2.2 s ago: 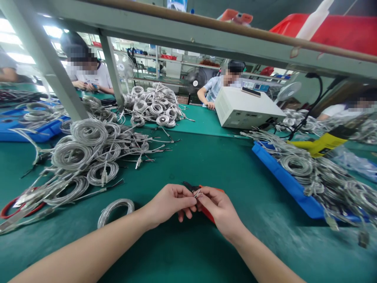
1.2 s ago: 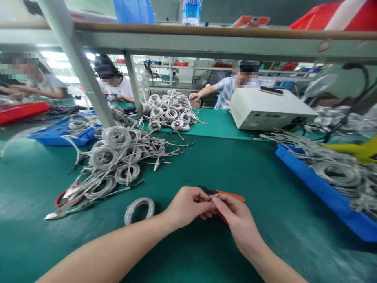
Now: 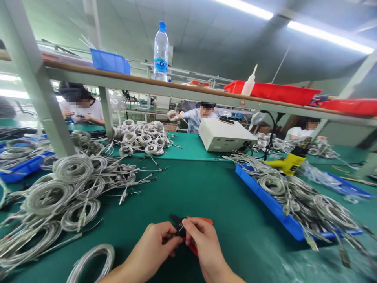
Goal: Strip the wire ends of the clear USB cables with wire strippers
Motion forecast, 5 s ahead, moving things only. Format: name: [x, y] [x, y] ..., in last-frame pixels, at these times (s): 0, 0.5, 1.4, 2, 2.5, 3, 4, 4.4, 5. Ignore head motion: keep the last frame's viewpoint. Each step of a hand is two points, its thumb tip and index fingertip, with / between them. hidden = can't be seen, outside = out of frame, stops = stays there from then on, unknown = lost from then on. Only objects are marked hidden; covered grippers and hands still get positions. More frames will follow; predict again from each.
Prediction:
coiled clear USB cable: [91, 266] [105, 278] [114, 262] [85, 276] outside [45, 276] [116, 242] [118, 237] [76, 180]
left hand: [182, 238]/[180, 244] [185, 231]/[186, 233] [184, 227]/[182, 242] [154, 195]/[158, 195] [97, 176]/[109, 176] [104, 178]/[112, 181] [103, 211]/[94, 229] [114, 229]/[112, 225] [69, 176]/[81, 168]
right hand: [184, 217]/[187, 235] [187, 218]/[186, 226] [184, 223]/[183, 232] [178, 230]/[175, 238] unknown

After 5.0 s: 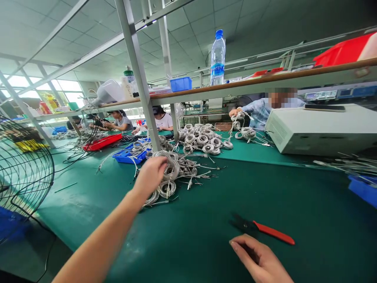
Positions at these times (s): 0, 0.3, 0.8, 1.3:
coiled clear USB cable: [167, 166] [160, 160] [162, 161] [164, 163]
left hand: [164, 163]/[168, 159] [160, 153]/[157, 148] unknown
right hand: [230, 240]/[230, 250] [230, 241]/[229, 251] [230, 255]/[225, 254] [232, 263]/[226, 259]

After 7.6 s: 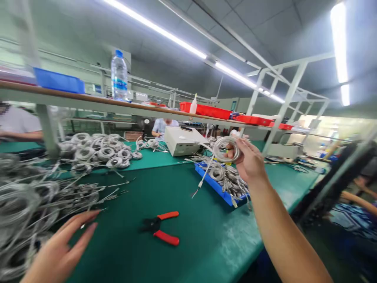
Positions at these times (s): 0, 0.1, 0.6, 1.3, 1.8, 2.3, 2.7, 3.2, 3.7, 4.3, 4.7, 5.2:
coiled clear USB cable: [226, 149] [203, 162] [136, 233] [139, 220] [137, 221] [133, 217] [132, 219] [130, 221] [142, 233] [126, 238] [111, 240] [126, 248]
left hand: [100, 222]/[104, 208] [108, 223]/[110, 204] [127, 240]/[132, 230] [136, 212]/[138, 209] [136, 212]/[137, 217] [130, 209]/[132, 219] [132, 208]/[135, 217] [137, 218]/[138, 211] [149, 245]/[151, 244] [129, 257]/[141, 241] [118, 261]/[124, 245] [152, 201]/[154, 208]
right hand: [235, 138]/[231, 142] [209, 148]/[205, 154] [133, 210]/[130, 222] [144, 210]/[141, 215] [142, 214]/[138, 212] [139, 217]/[134, 219] [135, 221]/[130, 225] [150, 210]/[142, 210] [148, 212]/[138, 226] [148, 210]/[141, 220] [144, 215]/[140, 220] [145, 212]/[143, 225]

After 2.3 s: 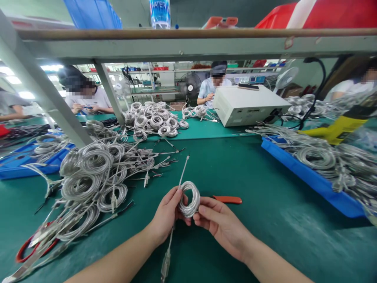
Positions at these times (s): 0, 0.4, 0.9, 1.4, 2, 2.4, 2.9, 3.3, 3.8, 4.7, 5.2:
coiled clear USB cable: [188, 199] [188, 203] [187, 206] [201, 223] [182, 222] [167, 220] [184, 239] [179, 230] [178, 231] [145, 226] [152, 229]
left hand: [184, 188]/[186, 198] [188, 190]/[190, 198] [195, 206]/[195, 196] [214, 247]/[213, 240] [188, 245]/[201, 233] [176, 243]/[180, 226] [214, 188]/[214, 195] [202, 183]/[204, 185] [197, 180]/[197, 180] [196, 218]/[192, 227] [216, 227]/[214, 244]
right hand: [198, 206]/[191, 203] [194, 211]/[187, 209] [213, 202]/[199, 193] [208, 201]/[194, 208] [208, 199]/[198, 204] [205, 207]/[197, 205] [205, 202]/[202, 214] [200, 202]/[201, 214] [198, 203]/[200, 215] [198, 199]/[209, 214] [207, 212]/[218, 226]

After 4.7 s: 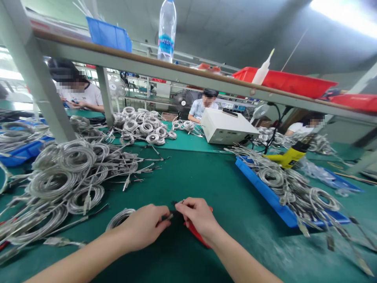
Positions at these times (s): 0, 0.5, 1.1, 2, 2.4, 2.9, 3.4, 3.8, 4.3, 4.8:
coiled clear USB cable: [122, 223] [127, 228] [129, 225] [127, 226] [126, 225] [129, 225] stops
left hand: [171, 219]/[166, 226] [188, 227]/[183, 243] [185, 228]/[186, 237] [182, 216]/[183, 232] [180, 205]/[177, 214] [180, 205]/[177, 214] [181, 208]/[178, 215] [183, 210]/[177, 216] [184, 208]/[179, 216] [184, 205]/[180, 214]
right hand: [175, 201]/[183, 215] [182, 214]/[189, 226] [180, 214]/[187, 229] unknown

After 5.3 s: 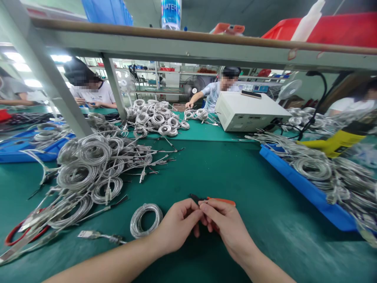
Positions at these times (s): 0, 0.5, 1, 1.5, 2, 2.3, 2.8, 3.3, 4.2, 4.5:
coiled clear USB cable: [147, 221] [144, 222] [144, 224] [144, 224] [147, 248] [167, 266] [168, 262] stops
left hand: [206, 208]/[201, 219] [205, 211]/[203, 230] [208, 214]/[213, 235] [206, 215]/[203, 222] [198, 193]/[194, 199] [192, 189]/[192, 195] [192, 190]/[190, 194] [187, 184]/[186, 185] stops
right hand: [200, 202]/[200, 215] [199, 205]/[202, 220] [202, 203]/[206, 220] [204, 201]/[207, 216] [184, 236]/[177, 236] [187, 216]/[186, 231] [186, 218]/[183, 230] [185, 217]/[182, 228] [186, 219]/[182, 231] [186, 218]/[181, 231]

